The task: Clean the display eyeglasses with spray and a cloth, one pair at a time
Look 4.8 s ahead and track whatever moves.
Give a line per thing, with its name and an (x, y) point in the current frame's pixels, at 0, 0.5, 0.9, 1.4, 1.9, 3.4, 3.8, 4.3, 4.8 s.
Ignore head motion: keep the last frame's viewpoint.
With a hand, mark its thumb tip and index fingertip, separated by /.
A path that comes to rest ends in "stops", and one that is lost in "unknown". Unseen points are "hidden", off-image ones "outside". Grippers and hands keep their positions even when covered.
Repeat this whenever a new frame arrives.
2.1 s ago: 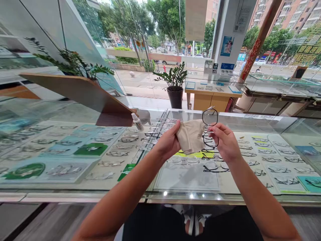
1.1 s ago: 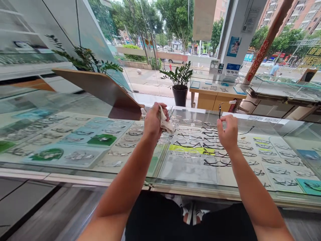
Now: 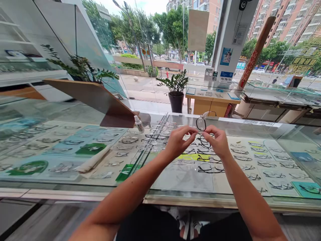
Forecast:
round black-rimmed eyeglasses: (203, 133) (198, 135) (198, 136) (196, 137) (195, 136) (210, 131) (213, 135) (213, 137) (199, 138)
left hand: (196, 133)/(198, 134) (195, 137)/(197, 138) (196, 138)/(196, 139) (194, 139)/(193, 142) (191, 138)/(192, 140) (179, 129)/(178, 138) (181, 128)/(183, 129) (179, 130)/(181, 133) (195, 140)/(197, 141)
right hand: (202, 132)/(204, 135) (198, 136)/(198, 140) (197, 137)/(199, 141) (196, 138)/(198, 142) (195, 138)/(195, 142) (211, 130)/(210, 133) (214, 130)/(216, 139) (214, 130)/(216, 140) (199, 138)/(199, 141)

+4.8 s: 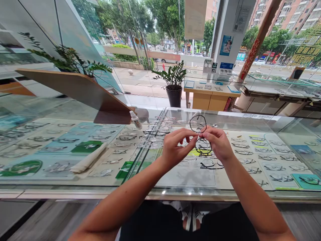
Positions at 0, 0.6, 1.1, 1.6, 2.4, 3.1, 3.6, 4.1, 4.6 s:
round black-rimmed eyeglasses: (201, 135) (199, 136) (195, 136) (213, 136) (210, 147) (202, 136) (193, 125) stops
left hand: (197, 137)/(199, 137) (196, 136)/(196, 139) (189, 135)/(189, 139) (179, 124)/(178, 134) (206, 158)/(199, 124) (197, 144)/(188, 122) (188, 133)/(174, 116) stops
right hand: (201, 134)/(201, 137) (200, 135)/(200, 139) (196, 137)/(194, 139) (214, 130)/(214, 139) (209, 142)/(212, 148) (236, 114)/(234, 130) (242, 129)/(243, 134) (243, 132)/(242, 135) (241, 136)/(240, 139)

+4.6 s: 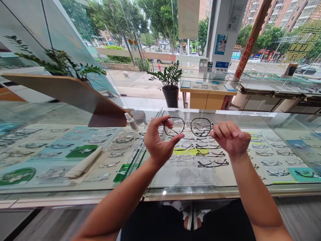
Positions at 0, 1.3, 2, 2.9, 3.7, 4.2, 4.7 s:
round black-rimmed eyeglasses: (188, 126) (194, 107) (196, 82) (195, 81) (223, 116) (225, 117) (224, 118)
left hand: (183, 134)/(170, 117) (191, 115)/(175, 95) (187, 97)/(173, 63) (182, 92)/(172, 65) (214, 130)/(203, 101) (215, 130)/(207, 103) (216, 130)/(205, 106)
right hand: (235, 133)/(235, 136) (209, 120)/(213, 106) (219, 101)/(229, 73) (241, 87)/(238, 97) (205, 104)/(203, 103) (207, 102)/(205, 104) (208, 102)/(202, 103)

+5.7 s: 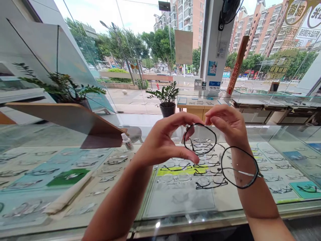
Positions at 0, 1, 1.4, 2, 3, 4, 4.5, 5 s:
round black-rimmed eyeglasses: (219, 151) (192, 107) (198, 110) (193, 106) (188, 103) (198, 105) (199, 107) (195, 105)
left hand: (201, 168)/(202, 126) (187, 121)/(166, 95) (191, 124)/(171, 98) (185, 118)/(172, 93) (176, 122)/(165, 89) (190, 127)/(173, 91) (190, 126)/(170, 90) (186, 124)/(171, 88)
right hand: (210, 118)/(207, 119) (223, 106)/(230, 108) (222, 107)/(226, 107) (222, 107)/(231, 108) (224, 104)/(229, 106) (221, 110)/(233, 109) (220, 108)/(233, 110) (206, 126)/(217, 94)

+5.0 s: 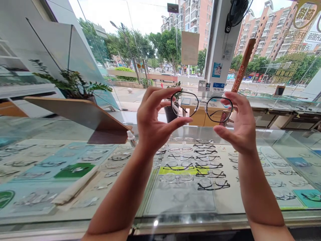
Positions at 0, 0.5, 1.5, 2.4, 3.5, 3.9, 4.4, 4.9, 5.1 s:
round black-rimmed eyeglasses: (203, 106) (205, 109) (212, 106) (212, 106) (208, 107) (204, 109) (204, 104) stops
left hand: (193, 124)/(180, 89) (195, 123)/(185, 94) (165, 97)/(163, 105) (173, 104)/(168, 113) (196, 121)/(183, 104) (197, 120)/(182, 97) (196, 115)/(178, 95) stops
right hand: (212, 127)/(225, 97) (208, 127)/(218, 103) (212, 126)/(228, 99) (213, 126)/(227, 99) (214, 122)/(220, 99) (208, 126)/(218, 101) (209, 121)/(222, 92) (236, 104)/(224, 96) (235, 105)/(223, 96)

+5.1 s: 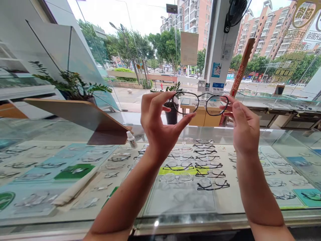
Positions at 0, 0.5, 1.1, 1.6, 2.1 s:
round black-rimmed eyeglasses: (202, 103) (203, 104) (202, 105) (201, 108) (212, 110)
left hand: (194, 114)/(176, 95) (197, 116)/(177, 94) (196, 117)/(175, 92) (194, 120)/(166, 94) (189, 104)/(192, 107)
right hand: (233, 104)/(222, 96) (234, 104)/(219, 96) (228, 102)/(227, 105) (227, 104)/(224, 105) (207, 122)/(205, 103)

